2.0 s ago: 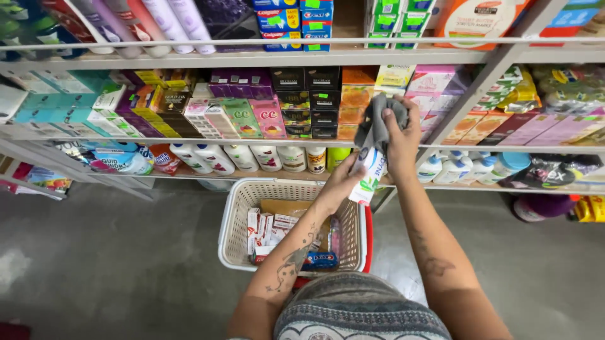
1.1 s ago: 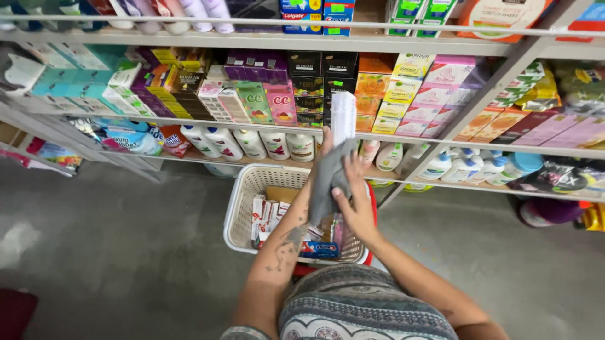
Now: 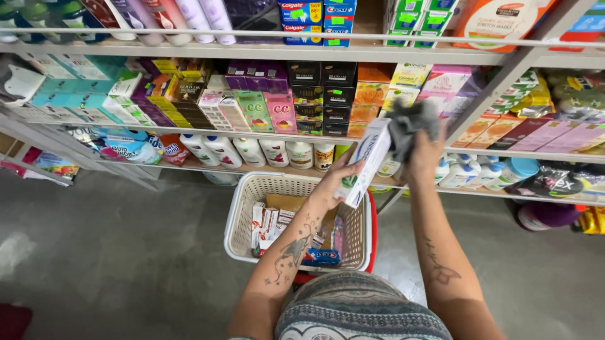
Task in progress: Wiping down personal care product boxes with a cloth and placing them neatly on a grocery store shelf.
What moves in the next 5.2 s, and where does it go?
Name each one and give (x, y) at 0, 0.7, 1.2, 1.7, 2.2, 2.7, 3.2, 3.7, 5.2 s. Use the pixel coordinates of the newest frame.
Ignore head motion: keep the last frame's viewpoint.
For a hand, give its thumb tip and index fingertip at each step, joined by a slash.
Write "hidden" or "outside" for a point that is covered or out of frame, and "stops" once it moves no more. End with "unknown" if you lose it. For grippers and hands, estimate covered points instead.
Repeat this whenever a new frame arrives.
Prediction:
gray cleaning cloth: (411, 125) (352, 155) (347, 157) (357, 146) (404, 201) (471, 93) outside outside (333, 229)
white and green Sensodyne toothpaste box: (366, 162) (360, 136) (351, 138) (364, 166) (365, 152) outside outside outside hidden
left hand: (365, 162)/(359, 141) (340, 123)/(371, 122) (355, 146)/(361, 144) (361, 149)/(369, 146) (349, 146)/(349, 127) (507, 39)/outside outside outside (315, 214)/(313, 213)
right hand: (416, 125)/(430, 112) (352, 161)/(364, 133) (345, 165)/(350, 141) (353, 154)/(345, 140) (409, 190)/(404, 163) (473, 59)/outside outside outside (336, 221)/(339, 209)

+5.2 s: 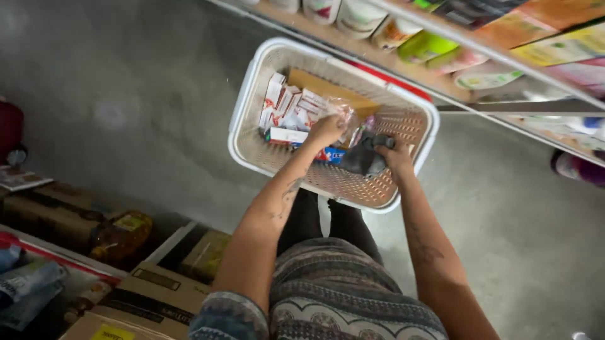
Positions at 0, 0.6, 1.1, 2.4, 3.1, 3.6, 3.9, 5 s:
gray cleaning cloth: (364, 157) (338, 168) (347, 150) (303, 115) (366, 134) (452, 113) (395, 141) (452, 131)
white and red Counterpain box: (289, 137) (317, 138) hidden (277, 106) (330, 125) (418, 202) (431, 139) (421, 173)
blue and red Crest toothpaste box: (328, 155) (342, 158) (350, 139) (331, 168) stops
left hand: (346, 127)/(344, 123) (309, 127)/(309, 129) (326, 141)/(332, 143) (294, 126)/(283, 113) (312, 106)/(334, 114) (402, 117)/(419, 136) (385, 109)/(403, 99) (408, 112)/(417, 99)
right hand: (372, 149)/(381, 136) (344, 165)/(349, 154) (336, 168)/(341, 148) (289, 100)/(304, 94) (381, 136)/(381, 120) (415, 131)/(448, 87) (371, 161)/(376, 117) (458, 123)/(497, 91)

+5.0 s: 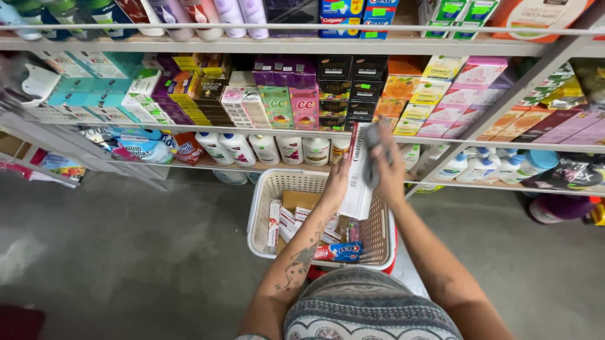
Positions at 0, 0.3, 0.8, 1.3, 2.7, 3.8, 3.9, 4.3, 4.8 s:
gray cleaning cloth: (374, 153) (363, 179) (371, 177) (353, 163) (392, 139) (390, 158) (389, 157) (389, 134) (394, 137)
white and red Counterpain box: (360, 171) (356, 151) (354, 160) (360, 151) (364, 170) (368, 153) (367, 153) (372, 164) (377, 164)
left hand: (347, 153)/(353, 150) (340, 141)/(339, 139) (341, 139)/(357, 141) (344, 134)/(363, 141) (353, 149)/(367, 155) (365, 149)/(367, 145) (359, 148)/(354, 142) (382, 153)/(364, 142) (374, 153)/(381, 152)
right hand: (373, 147)/(382, 126) (357, 188)/(356, 174) (365, 188)/(364, 170) (351, 195)/(348, 180) (391, 133)/(394, 118) (389, 153)/(388, 149) (391, 152)/(393, 147) (391, 130)/(402, 110) (397, 132)/(409, 119)

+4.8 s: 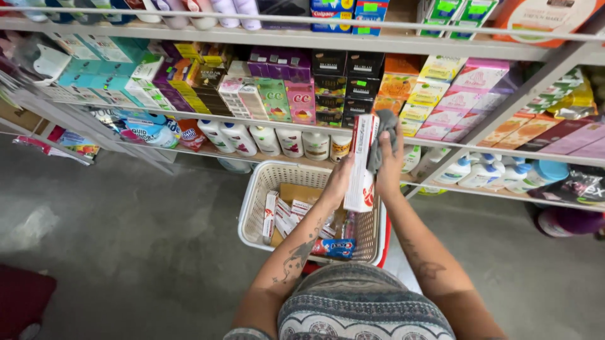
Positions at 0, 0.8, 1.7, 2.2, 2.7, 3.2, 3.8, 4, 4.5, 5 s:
gray cleaning cloth: (382, 137) (349, 169) (347, 180) (338, 186) (345, 178) (340, 181) (350, 163) (386, 132) (375, 129) (377, 125)
white and red Counterpain box: (362, 163) (353, 150) (347, 151) (350, 149) (339, 148) (348, 147) (352, 171) (349, 162) (355, 171) (359, 169)
left hand: (358, 153)/(367, 152) (346, 157)/(349, 148) (339, 139)/(343, 143) (337, 141)/(341, 136) (333, 138)/(336, 134) (337, 139)/(344, 129) (341, 145)/(351, 150) (336, 143)/(348, 148) (361, 154)/(362, 151) (356, 143)/(367, 147)
right hand: (384, 132)/(399, 120) (349, 166)/(355, 142) (347, 180)/(355, 157) (334, 191)/(335, 169) (345, 177)/(346, 157) (330, 196)/(335, 172) (353, 169)/(361, 145) (391, 136)/(399, 121) (373, 124)/(378, 117) (386, 130)/(387, 108)

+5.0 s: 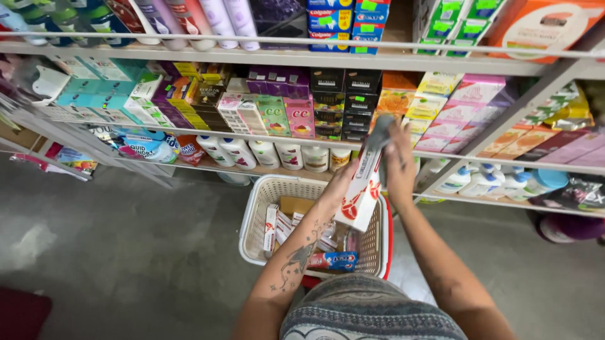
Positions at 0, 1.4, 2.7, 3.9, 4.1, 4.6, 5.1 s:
gray cleaning cloth: (380, 142) (367, 181) (398, 149) (375, 178) (397, 157) (381, 168) (410, 140)
white and red Counterpain box: (362, 184) (368, 161) (374, 183) (367, 166) (373, 181) (370, 174) (380, 183)
left hand: (359, 159)/(370, 162) (357, 153)/(369, 162) (374, 165)/(383, 161) (357, 146)/(363, 142) (368, 163)/(376, 163) (369, 155)/(375, 157) (388, 166)/(377, 153)
right hand: (389, 146)/(390, 125) (355, 187)/(377, 161) (399, 147)/(419, 127) (367, 176)/(376, 167) (389, 162)/(395, 151) (374, 163)/(394, 140) (424, 143)/(416, 135)

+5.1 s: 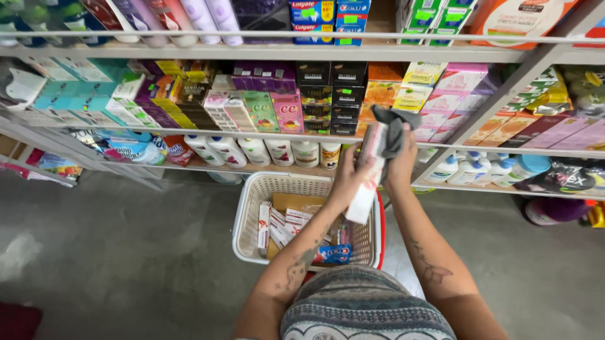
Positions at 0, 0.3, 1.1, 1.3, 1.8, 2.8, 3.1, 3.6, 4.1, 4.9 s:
gray cleaning cloth: (394, 128) (356, 168) (380, 143) (374, 143) (385, 133) (380, 143) (377, 166) (368, 158) (403, 198) (436, 150)
white and red Counterpain box: (368, 173) (356, 147) (360, 168) (355, 156) (361, 165) (363, 164) (344, 159) (349, 166) (365, 145) (422, 65)
left hand: (374, 155)/(363, 143) (348, 141)/(360, 144) (354, 151)/(366, 152) (342, 142)/(353, 142) (358, 159)/(365, 162) (361, 148)/(365, 142) (327, 142)/(343, 150) (324, 156)/(349, 160) (344, 131)/(356, 134) (421, 152)/(392, 63)
right hand: (409, 130)/(400, 124) (346, 178)/(360, 148) (371, 142)/(390, 127) (375, 129)/(373, 127) (382, 129)/(406, 108) (376, 134)/(396, 122) (383, 154)/(386, 141) (368, 158)/(364, 148) (397, 222)/(412, 146) (427, 127)/(451, 78)

